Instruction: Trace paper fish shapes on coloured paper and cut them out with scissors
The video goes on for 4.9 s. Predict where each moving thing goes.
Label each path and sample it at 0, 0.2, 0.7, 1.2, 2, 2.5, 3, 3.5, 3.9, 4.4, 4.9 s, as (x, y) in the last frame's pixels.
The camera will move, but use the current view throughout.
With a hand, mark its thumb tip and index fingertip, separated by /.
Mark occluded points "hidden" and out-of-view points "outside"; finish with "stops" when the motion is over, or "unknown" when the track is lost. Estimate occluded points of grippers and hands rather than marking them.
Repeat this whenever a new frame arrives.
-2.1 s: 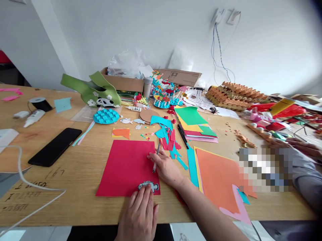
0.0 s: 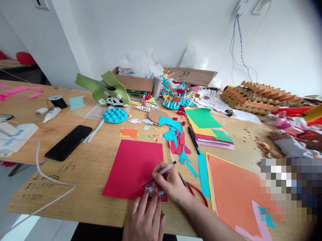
right hand: (150, 173)/(153, 176) (150, 173)/(155, 180) (150, 174)/(154, 181) (151, 174)/(154, 181) (153, 172)/(156, 179) (156, 172)/(160, 178) (153, 177)/(155, 179) (154, 175)/(156, 180) (155, 174)/(158, 179) (155, 174)/(158, 179) (156, 178)/(159, 182)

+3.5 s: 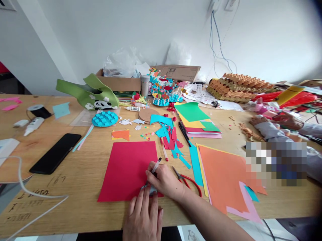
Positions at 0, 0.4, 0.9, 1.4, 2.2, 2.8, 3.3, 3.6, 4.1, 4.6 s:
translucent pen with black ends: (154, 169) (155, 168) (155, 167) (160, 170) (163, 171) (164, 170) stops
right hand: (148, 173)/(151, 177) (149, 171)/(152, 176) (150, 171)/(152, 176) (151, 176)/(154, 179) (155, 174)/(159, 178) (157, 175)/(162, 177) (158, 174)/(163, 177) stops

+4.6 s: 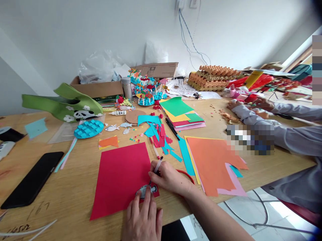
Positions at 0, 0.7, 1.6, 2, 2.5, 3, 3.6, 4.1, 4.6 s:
translucent pen with black ends: (157, 168) (157, 168) (163, 177) (164, 176) (163, 175) (163, 175) (163, 175) (165, 173) (165, 176)
right hand: (152, 175)/(156, 176) (154, 175)/(158, 176) (156, 176)/(159, 182) (157, 177)/(161, 183) (157, 176)/(160, 182) (157, 176)/(161, 182) (157, 176)/(160, 182) (159, 174)/(163, 179) (160, 176)/(163, 182)

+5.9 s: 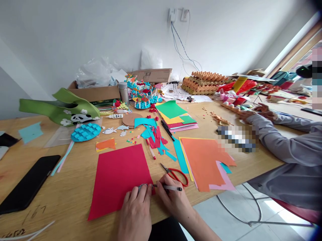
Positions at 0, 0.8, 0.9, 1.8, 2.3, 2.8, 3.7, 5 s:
translucent pen with black ends: (168, 187) (168, 196) (168, 196) (168, 199) (168, 198) (168, 198) (171, 198) (165, 200)
left hand: (141, 202)/(150, 185) (140, 194)/(151, 188) (140, 193)/(151, 189) (145, 189)/(150, 193) (144, 189)/(150, 194) (144, 190)/(151, 193) (144, 190)/(150, 195) (144, 190)/(148, 197)
right hand: (159, 183)/(162, 190) (160, 189)/(161, 197) (160, 189)/(160, 197) (160, 190)/(161, 200) (161, 190)/(161, 200) (160, 191)/(161, 200) (160, 191)/(162, 199) (156, 194)/(158, 203)

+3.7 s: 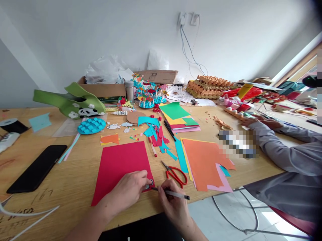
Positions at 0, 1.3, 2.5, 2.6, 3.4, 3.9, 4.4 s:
translucent pen with black ends: (170, 193) (165, 194) (166, 185) stops
right hand: (160, 186)/(161, 193) (157, 188)/(158, 196) (155, 184)/(157, 189) stops

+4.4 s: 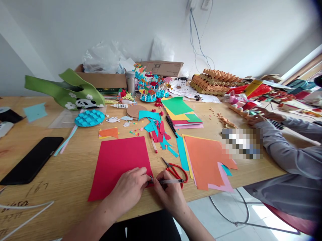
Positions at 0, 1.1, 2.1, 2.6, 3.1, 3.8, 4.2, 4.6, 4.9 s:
translucent pen with black ends: (168, 181) (167, 183) (166, 184) (168, 183) (178, 189) (163, 192) (160, 191) (160, 192) (167, 196)
left hand: (146, 179)/(149, 185) (146, 178)/(149, 185) (146, 179)/(149, 185) (147, 178)/(148, 186) (148, 179)/(149, 185) (145, 179)/(149, 184) (145, 181)/(149, 185) (138, 181)/(148, 189) (138, 181)/(148, 187)
right hand: (156, 178)/(157, 185) (156, 181)/(157, 188) (155, 180)/(157, 186) (158, 179)/(159, 186) (163, 180)/(164, 185) (160, 179)/(156, 183) (160, 180)/(156, 185) (159, 181)/(155, 186) (160, 183)/(155, 176)

